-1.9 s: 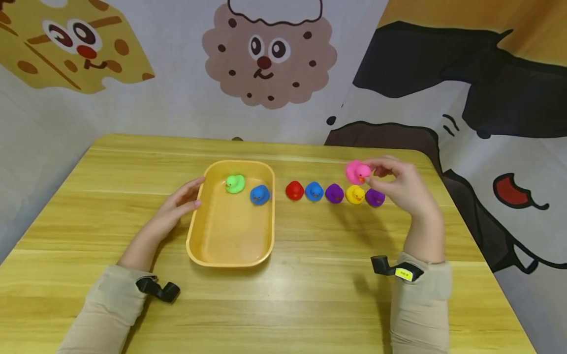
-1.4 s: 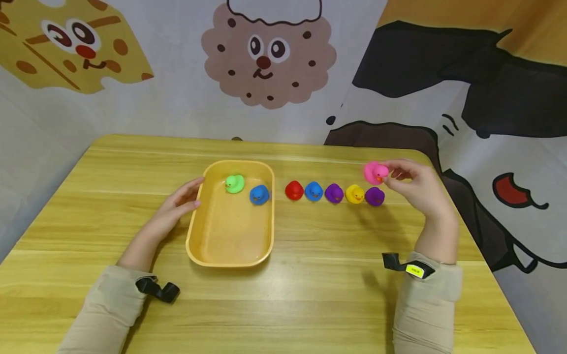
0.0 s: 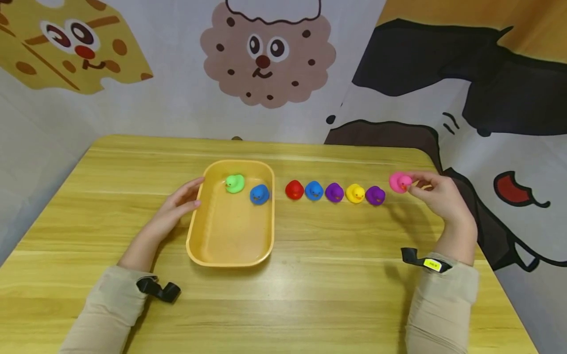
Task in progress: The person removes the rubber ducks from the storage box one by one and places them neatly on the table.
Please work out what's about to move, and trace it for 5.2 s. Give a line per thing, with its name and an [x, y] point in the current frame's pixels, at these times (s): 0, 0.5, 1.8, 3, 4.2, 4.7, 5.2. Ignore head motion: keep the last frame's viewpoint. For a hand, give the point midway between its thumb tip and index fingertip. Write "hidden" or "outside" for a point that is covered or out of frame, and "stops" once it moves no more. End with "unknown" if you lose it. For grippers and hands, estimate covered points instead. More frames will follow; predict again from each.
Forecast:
pink rubber duck: [400, 182] [400, 191] [396, 197] stops
right hand: [410, 182] [408, 190] [405, 197] [409, 165] [331, 184] [293, 196] [268, 196]

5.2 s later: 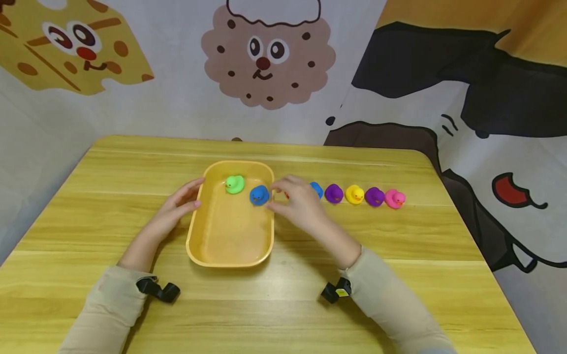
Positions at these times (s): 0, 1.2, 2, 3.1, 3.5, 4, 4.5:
blue rubber duck: [260, 196] [258, 195] [257, 194] [256, 193] [256, 189] [255, 180] [262, 177]
right hand: [267, 197] [257, 191] [256, 196] [255, 194] [256, 189] [257, 183] [266, 181]

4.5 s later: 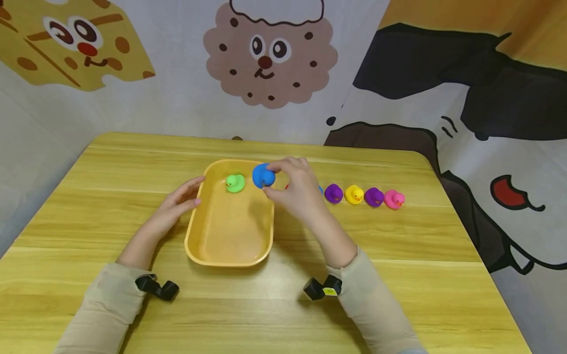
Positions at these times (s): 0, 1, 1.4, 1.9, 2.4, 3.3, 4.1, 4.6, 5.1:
blue rubber duck: [263, 176] [307, 173] [328, 169] [352, 166] [380, 163] [415, 170] [420, 178] [419, 185] [416, 194]
right hand: [266, 180] [312, 175] [332, 170] [359, 167] [386, 163] [422, 168] [428, 175] [425, 182] [423, 191]

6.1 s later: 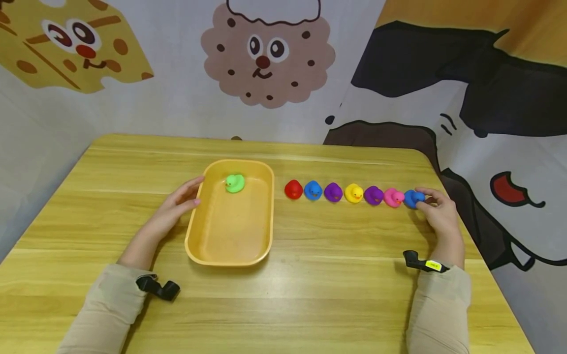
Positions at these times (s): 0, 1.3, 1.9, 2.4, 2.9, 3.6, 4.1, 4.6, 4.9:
right hand: [420, 196] [422, 177] [405, 162] [380, 157] [336, 170] [272, 186] [244, 188] [235, 184] [232, 181]

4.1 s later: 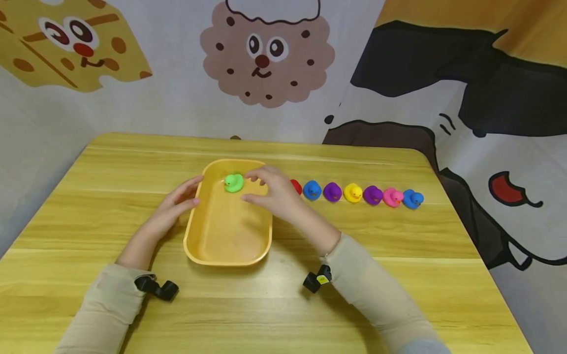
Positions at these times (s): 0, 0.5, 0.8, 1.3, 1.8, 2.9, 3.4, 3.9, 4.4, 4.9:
green rubber duck: [234, 183] [234, 183] [234, 183] [233, 183] [232, 183] [231, 183] [231, 178] [234, 173] [241, 171] [257, 174]
right hand: [244, 187] [234, 183] [231, 180] [231, 178] [228, 180] [226, 183] [226, 177] [229, 171] [238, 171] [255, 174]

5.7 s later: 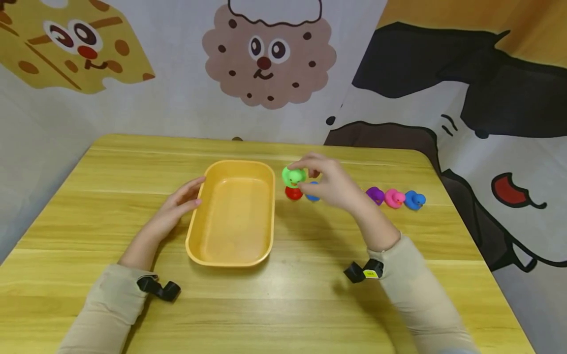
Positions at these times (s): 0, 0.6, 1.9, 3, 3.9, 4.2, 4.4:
green rubber duck: [294, 176] [323, 177] [391, 184] [427, 184] [437, 194] [437, 198] [436, 199]
right hand: [295, 178] [328, 179] [396, 187] [435, 185] [445, 195] [445, 198] [444, 200]

